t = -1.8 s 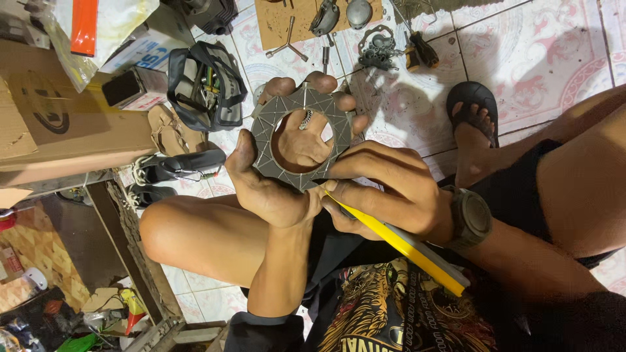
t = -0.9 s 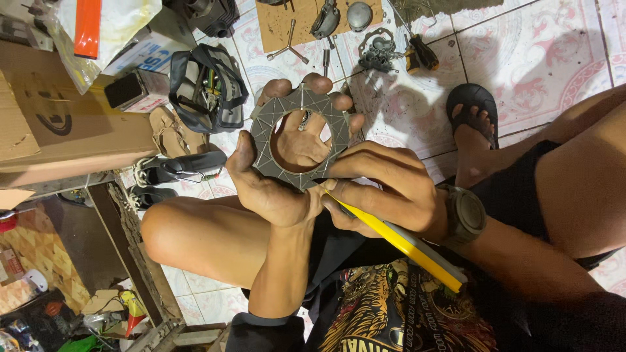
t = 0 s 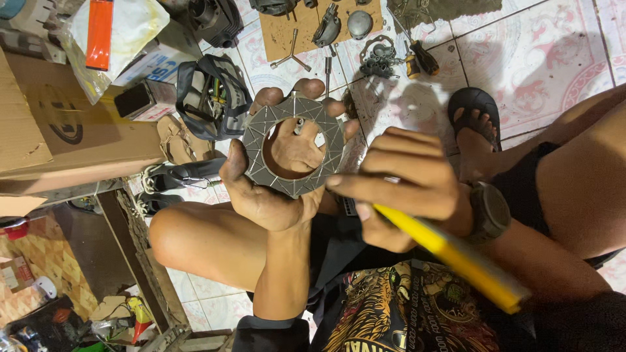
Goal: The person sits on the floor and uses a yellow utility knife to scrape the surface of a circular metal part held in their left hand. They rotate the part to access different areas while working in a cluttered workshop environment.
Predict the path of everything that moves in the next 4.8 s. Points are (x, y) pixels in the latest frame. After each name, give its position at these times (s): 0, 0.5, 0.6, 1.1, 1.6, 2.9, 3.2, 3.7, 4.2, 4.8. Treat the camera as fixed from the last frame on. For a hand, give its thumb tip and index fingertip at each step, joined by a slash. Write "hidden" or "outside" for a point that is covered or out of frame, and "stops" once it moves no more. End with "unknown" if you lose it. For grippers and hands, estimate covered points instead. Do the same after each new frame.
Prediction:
yellow utility knife: (442, 250) (399, 260) (423, 269) (420, 205) (418, 216) (410, 207) (409, 211) (407, 214) (409, 219) (406, 226)
left hand: (236, 154)/(278, 106) (245, 150)/(285, 103) (245, 146)/(286, 100) (246, 144)/(289, 96) (234, 148)/(271, 100) (244, 147)/(280, 100) (248, 148)/(284, 103) (249, 148)/(285, 104) (249, 150)/(281, 101) (240, 151)/(270, 100)
right hand: (362, 195)/(329, 186) (345, 205)/(316, 184) (352, 208)/(353, 208) (333, 196)/(342, 175) (347, 200)/(339, 187) (337, 198)/(337, 184) (337, 196)/(338, 182) (335, 203)/(337, 184) (339, 205)/(340, 183) (339, 207)/(340, 187)

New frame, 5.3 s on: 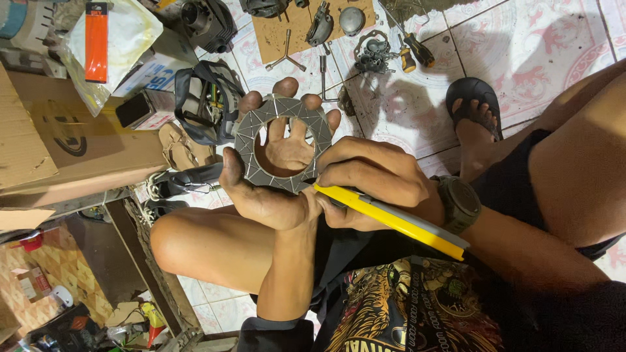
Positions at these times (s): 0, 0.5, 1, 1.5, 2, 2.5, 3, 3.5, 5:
grooved circular metal ring: (284, 144) (285, 144) (282, 143) (283, 143) (286, 141) (281, 92) (274, 66) stops
yellow utility knife: (390, 218) (390, 216) (389, 216) (391, 205) (393, 204) (379, 121) (332, 51) (333, 47) (337, 67)
left hand: (229, 157)/(256, 106) (232, 156)/(258, 106) (228, 156)/(256, 103) (230, 157)/(259, 104) (234, 150)/(269, 99) (223, 82)/(295, 21) (215, 38)/(301, 1) (217, 27)/outside (218, 32)/outside
right hand: (324, 210)/(324, 184) (325, 211)/(321, 184) (322, 209)/(320, 185) (318, 199)/(318, 178) (318, 197)/(321, 178) (299, 150)/(309, 129) (273, 116)/(276, 92) (266, 109)/(271, 82) (270, 110)/(275, 82)

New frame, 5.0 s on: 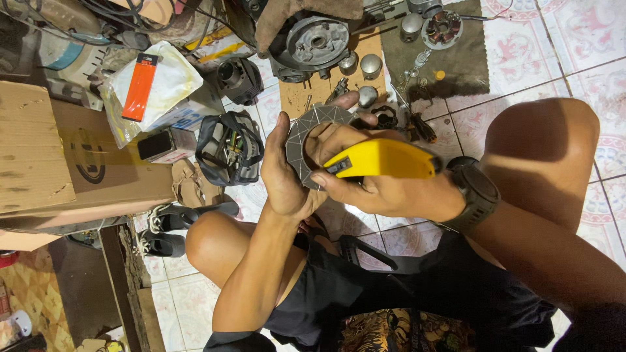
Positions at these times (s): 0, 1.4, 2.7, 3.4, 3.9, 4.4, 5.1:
grooved circular metal ring: (323, 147) (330, 150) (345, 139) (332, 167) (330, 172) stops
yellow utility knife: (377, 159) (443, 157) (444, 115) (428, 194) (402, 204) (398, 216) (396, 219)
left hand: (283, 120)/(354, 104) (282, 123)/(350, 108) (290, 145)/(351, 126) (292, 151)/(351, 109) (296, 157)/(353, 114) (299, 157)/(353, 118) (301, 159)/(351, 116)
right hand: (318, 186)/(323, 162) (375, 112)/(381, 96) (366, 112)/(387, 70) (354, 192)/(354, 162) (330, 204)/(330, 192) (328, 211)/(335, 190) (325, 213)/(331, 198)

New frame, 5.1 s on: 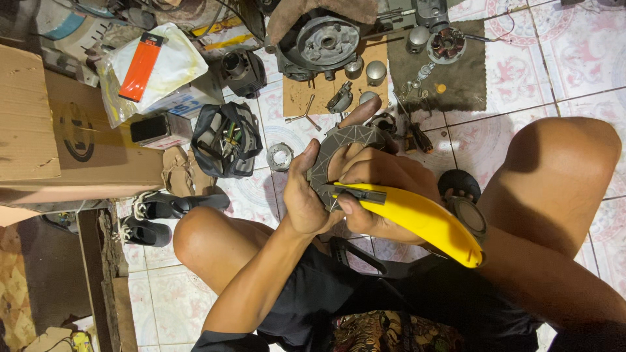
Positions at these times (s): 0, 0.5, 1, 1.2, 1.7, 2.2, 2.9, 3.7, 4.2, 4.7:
grooved circular metal ring: (346, 166) (350, 167) (351, 168) (351, 166) (352, 166) (352, 165) (354, 164) (335, 149) (329, 146) (332, 141)
yellow utility knife: (411, 213) (412, 210) (413, 210) (414, 207) (419, 205) (420, 200) (422, 196) (428, 220) (419, 219) (418, 212)
left hand: (318, 148)/(370, 112) (323, 147)/(375, 116) (324, 148)/(376, 114) (320, 147)/(369, 117) (321, 147)/(374, 112) (323, 146)/(372, 111) (314, 134)/(367, 134) (280, 135)/(345, 92) (268, 137)/(332, 88) (266, 134)/(325, 90)
right hand: (341, 202)/(345, 189) (340, 201)/(347, 185) (342, 205)/(346, 185) (344, 201)/(347, 181) (347, 199)/(350, 181) (352, 195)/(353, 175) (349, 186)/(356, 175) (359, 196)/(354, 184) (352, 194)/(354, 184) (347, 188)/(363, 176)

